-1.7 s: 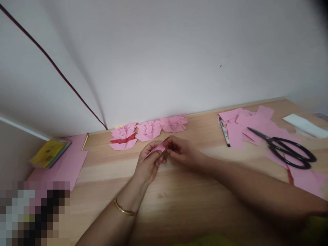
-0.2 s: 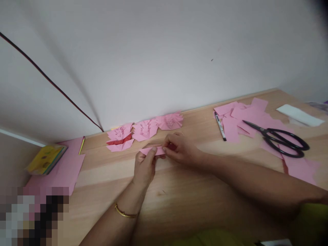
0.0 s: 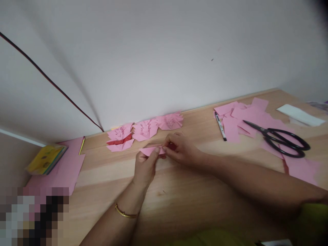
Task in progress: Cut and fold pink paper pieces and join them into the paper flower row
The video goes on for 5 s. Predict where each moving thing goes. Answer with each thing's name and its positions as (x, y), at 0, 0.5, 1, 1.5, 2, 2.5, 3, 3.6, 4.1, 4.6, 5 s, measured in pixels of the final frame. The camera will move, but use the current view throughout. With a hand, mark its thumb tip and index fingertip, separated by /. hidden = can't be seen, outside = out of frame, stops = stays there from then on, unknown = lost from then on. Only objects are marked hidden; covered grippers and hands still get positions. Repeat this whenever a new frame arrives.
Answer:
folded pink paper strip: (153, 151) (153, 151) (153, 150) (155, 147) (155, 147) (155, 147) (159, 145) (157, 147) (161, 148) (167, 154) (166, 152)
left hand: (160, 148)/(161, 147) (161, 148)/(163, 148) (163, 149)/(163, 149) (163, 150)/(160, 148) (162, 150)/(160, 148) (163, 150)/(161, 149) (157, 145)/(163, 152) (172, 155)/(169, 158) (177, 164)/(173, 169) (165, 158)/(170, 158) (163, 160)/(170, 160)
right hand: (165, 149)/(168, 150) (164, 149)/(165, 148) (165, 149)/(167, 151) (164, 148)/(166, 150) (164, 147)/(165, 150) (164, 149)/(166, 152) (164, 145)/(169, 149) (163, 146)/(168, 150) (167, 147)/(171, 150) (169, 149)/(169, 150) (170, 155)/(173, 155)

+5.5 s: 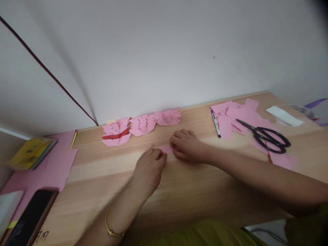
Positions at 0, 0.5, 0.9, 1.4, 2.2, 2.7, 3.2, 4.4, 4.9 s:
left hand: (160, 162)/(167, 158) (160, 164)/(166, 159) (159, 165)/(164, 159) (160, 165)/(165, 159) (161, 164)/(165, 161) (162, 164)/(165, 157) (171, 175)/(168, 154) (178, 178)/(171, 151) (176, 181)/(171, 151)
right hand: (175, 150)/(174, 148) (175, 156)/(169, 156) (182, 155)/(178, 155) (176, 158)/(173, 159) (182, 158)/(178, 157) (175, 161)/(167, 149) (178, 161)/(170, 150) (179, 156)/(173, 150) (178, 159)/(177, 158)

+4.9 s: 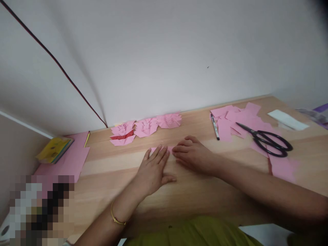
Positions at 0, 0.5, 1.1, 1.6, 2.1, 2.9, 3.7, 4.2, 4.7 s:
folded pink paper strip: (167, 150) (165, 150) (167, 149) (157, 138) (158, 138) (157, 141) (158, 142) stops
left hand: (175, 178)/(171, 151) (156, 152)/(158, 147) (165, 150)/(162, 150) (164, 142)/(164, 141) (164, 141)/(164, 139) (166, 142)/(166, 140) (167, 143)/(168, 142) stops
right hand: (177, 159)/(176, 158) (176, 158)/(177, 158) (176, 150)/(176, 149) (166, 139)/(167, 139) (170, 138)/(171, 138) (169, 141)/(167, 142) (169, 141)/(170, 140) (169, 140)/(170, 138) (168, 143)/(168, 142)

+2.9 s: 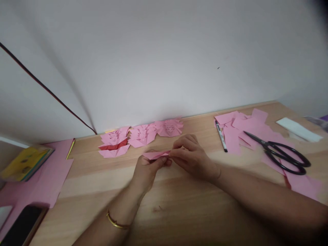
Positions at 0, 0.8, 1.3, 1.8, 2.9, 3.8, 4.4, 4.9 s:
folded pink paper strip: (157, 155) (157, 157) (157, 156) (155, 159) (154, 158) (168, 158) (167, 161) (167, 163)
left hand: (167, 157)/(167, 154) (168, 158)/(169, 156) (168, 158)/(169, 156) (166, 158)/(167, 158) (165, 157)/(165, 161) (164, 162)/(171, 157) (163, 164)/(168, 164) (162, 163)/(165, 165)
right hand: (172, 156)/(169, 157) (171, 156)/(173, 154) (171, 154)/(172, 152) (170, 158)/(170, 157) (170, 158)/(173, 162) (171, 159)/(171, 161) (170, 163)/(172, 164) (171, 162)/(171, 162)

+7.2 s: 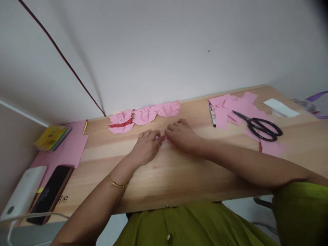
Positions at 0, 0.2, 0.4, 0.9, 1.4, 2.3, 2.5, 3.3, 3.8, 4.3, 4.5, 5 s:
folded pink paper strip: (162, 137) (159, 139) (166, 140) (166, 145) (169, 142) (166, 144) (165, 143) (163, 143) (163, 143) stops
left hand: (160, 145)/(166, 139) (161, 146)/(165, 139) (162, 150)/(166, 140) (166, 149)/(164, 146) (165, 152)/(165, 144) (163, 153)/(163, 144) (163, 155)/(162, 145) (167, 156)/(168, 141) (165, 160)/(164, 148) (164, 157)/(161, 149) (167, 156)/(166, 141) (167, 158)/(164, 144)
right hand: (168, 137)/(168, 138) (168, 145)/(166, 143) (175, 150)/(171, 145) (170, 146)/(167, 144) (179, 144)/(177, 143) (171, 145)/(168, 143) (173, 144)/(170, 143) (172, 141)/(173, 144) (173, 143)/(169, 142) (174, 142)/(174, 144) (174, 142)/(174, 144) (173, 143)/(168, 141)

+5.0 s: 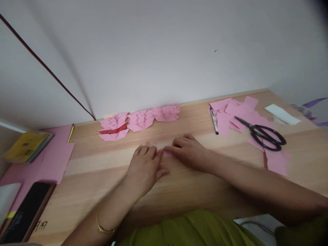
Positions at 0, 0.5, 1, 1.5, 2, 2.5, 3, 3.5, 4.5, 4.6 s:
right hand: (173, 153)/(167, 150) (174, 153)/(167, 151) (174, 153)/(167, 151) (175, 154)/(170, 152) (175, 153)/(172, 153) (174, 153)/(169, 151) (175, 153)/(171, 152) (176, 153)/(175, 154) (176, 157)/(171, 157) (176, 158)/(173, 159)

